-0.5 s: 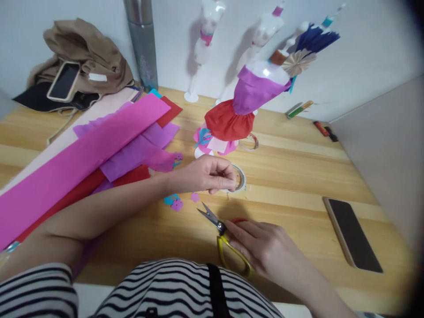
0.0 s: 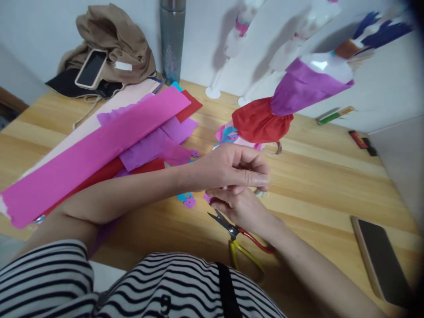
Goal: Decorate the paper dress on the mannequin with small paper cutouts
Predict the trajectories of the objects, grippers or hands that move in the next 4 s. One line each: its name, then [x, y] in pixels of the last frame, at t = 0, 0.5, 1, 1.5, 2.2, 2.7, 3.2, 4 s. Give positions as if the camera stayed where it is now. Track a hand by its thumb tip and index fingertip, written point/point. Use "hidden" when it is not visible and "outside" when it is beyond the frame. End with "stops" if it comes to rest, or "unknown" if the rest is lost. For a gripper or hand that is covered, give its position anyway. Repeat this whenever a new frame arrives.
small piece of tape: hidden [275, 96] [266, 73] [259, 57] [266, 108] [267, 121] [259, 116] [256, 126]
small purple paper flower: [207, 198] [207, 198] [207, 198] [207, 198] [207, 198] [200, 188] [201, 188] [223, 174]
right hand: [214, 198]/[206, 199] [226, 179]/[220, 181] [212, 178]/[208, 181] [218, 189]/[212, 193] [215, 200]/[210, 202] [207, 192]/[203, 198] [211, 186]/[205, 189] [223, 172]/[224, 179]

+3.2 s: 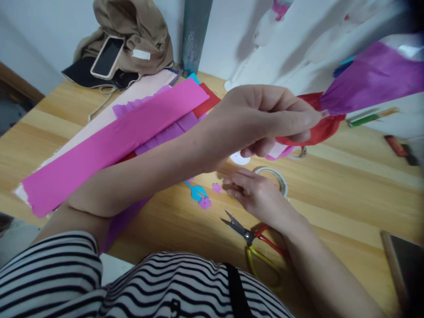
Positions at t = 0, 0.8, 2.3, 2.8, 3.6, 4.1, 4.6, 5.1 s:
small piece of tape: [325, 113] [312, 126] [288, 172] [289, 166] [295, 164] [292, 164] hidden hidden
small purple paper flower: [217, 188] [247, 177] [314, 169] [309, 165] [301, 166] [294, 165] [289, 170] [290, 175]
left hand: [322, 112]/[301, 134] [303, 129]/[294, 142] [285, 173]/[280, 183] [280, 166]/[289, 176] [288, 162]/[287, 172] [285, 161]/[286, 171] [284, 168]/[277, 175] [288, 175]/[280, 178]
right hand: [228, 188]/[221, 190] [250, 175]/[246, 181] [335, 168]/[311, 174] [311, 167]/[313, 173] [304, 171]/[297, 171] [296, 175]/[287, 171] [298, 182]/[287, 175] [293, 172]/[289, 178]

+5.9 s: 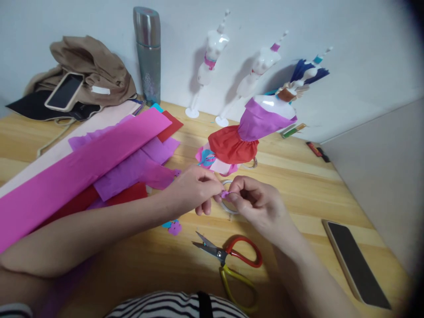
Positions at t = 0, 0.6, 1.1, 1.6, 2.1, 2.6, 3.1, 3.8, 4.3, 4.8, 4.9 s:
small purple paper flower: [225, 194] [236, 186] [213, 166] [212, 162] [215, 160] [224, 162] [217, 160] stops
left hand: [219, 189]/[221, 197] [193, 164]/[197, 167] [196, 142]/[206, 158] [212, 160]/[211, 160] [213, 162]/[211, 157] [212, 163]/[213, 157] [212, 164]/[212, 157] [213, 164]/[213, 154] [213, 163]/[212, 153] [208, 159]/[208, 153] [212, 155]/[209, 153]
right hand: [223, 195]/[235, 203] [237, 187]/[237, 191] [218, 175]/[215, 172] [221, 180]/[215, 166] [222, 180]/[216, 165] [229, 180]/[224, 167] [223, 179]/[218, 164] [223, 175]/[218, 163] [221, 177]/[215, 164] stops

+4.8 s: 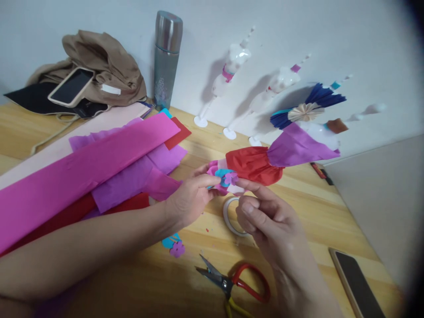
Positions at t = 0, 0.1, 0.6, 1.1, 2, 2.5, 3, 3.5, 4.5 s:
left hand: [226, 178]/[225, 170] [231, 174]/[226, 170] [237, 175]/[228, 166] [242, 179]/[229, 170] [240, 177]/[231, 166] [235, 166]/[236, 169] [231, 161]/[232, 171] [217, 160]/[231, 176] [227, 176]/[225, 184]
right hand: [241, 200]/[231, 182] [240, 200]/[229, 182] [242, 203]/[228, 182] [234, 207]/[228, 186] [237, 207]/[231, 184] [237, 204]/[232, 180] [230, 205]/[223, 182] [232, 211]/[220, 196] [233, 207]/[223, 186]

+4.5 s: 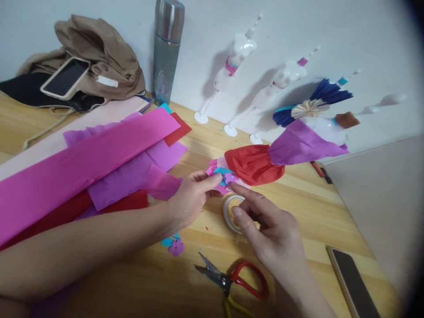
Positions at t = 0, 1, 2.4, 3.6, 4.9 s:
left hand: [228, 173]/[226, 182] [240, 177]/[234, 175] [236, 176]/[232, 171] [229, 167]/[231, 172] [241, 186]/[240, 172]
right hand: [234, 205]/[224, 184] [242, 205]/[239, 182] [247, 190]/[244, 178] [236, 184]/[231, 182] [240, 180]/[238, 184]

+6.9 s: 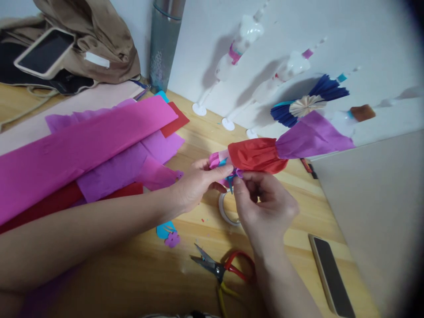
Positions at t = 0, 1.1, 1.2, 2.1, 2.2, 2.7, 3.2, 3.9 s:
left hand: [241, 165]/[239, 167] [246, 176]/[237, 168] [246, 176]/[238, 169] [243, 176]/[238, 171] [243, 176]/[236, 171] [244, 178]/[237, 172] stops
right hand: [236, 177]/[237, 181] [245, 171]/[242, 174] [245, 171]/[242, 174] [243, 174]/[237, 174] stops

